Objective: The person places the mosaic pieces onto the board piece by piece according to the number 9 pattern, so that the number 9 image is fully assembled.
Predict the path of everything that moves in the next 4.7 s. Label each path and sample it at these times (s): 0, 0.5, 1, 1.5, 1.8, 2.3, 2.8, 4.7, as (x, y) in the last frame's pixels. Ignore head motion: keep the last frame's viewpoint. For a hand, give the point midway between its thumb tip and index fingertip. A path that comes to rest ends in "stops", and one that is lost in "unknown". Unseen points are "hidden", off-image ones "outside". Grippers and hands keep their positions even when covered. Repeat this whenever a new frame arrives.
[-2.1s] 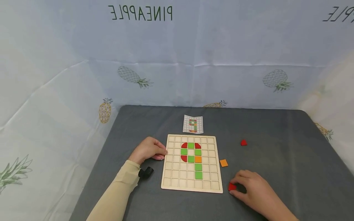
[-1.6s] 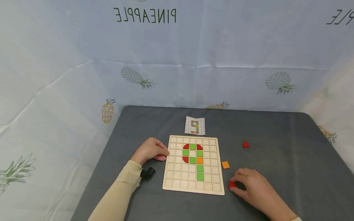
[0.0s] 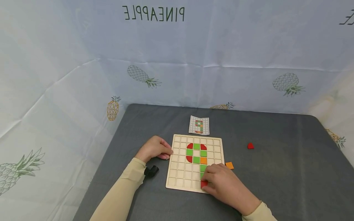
orange square tile: (230, 166) (230, 166) (230, 166) (230, 166) (230, 166) (230, 166) (231, 167) (196, 183)
right hand: (203, 188) (203, 188) (207, 186) (232, 172) (233, 169) (234, 170) (234, 171) (199, 188)

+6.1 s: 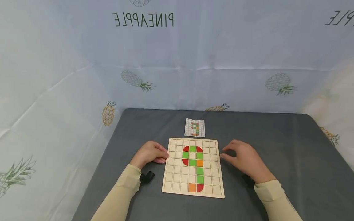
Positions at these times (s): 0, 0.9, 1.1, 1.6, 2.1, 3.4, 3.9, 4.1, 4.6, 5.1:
red quarter-circle tile: (246, 147) (247, 146) (246, 146) (243, 147) (229, 149) (184, 179) (183, 183) stops
right hand: (223, 157) (248, 150) (248, 151) (245, 151) (229, 154) (185, 184) (183, 187) stops

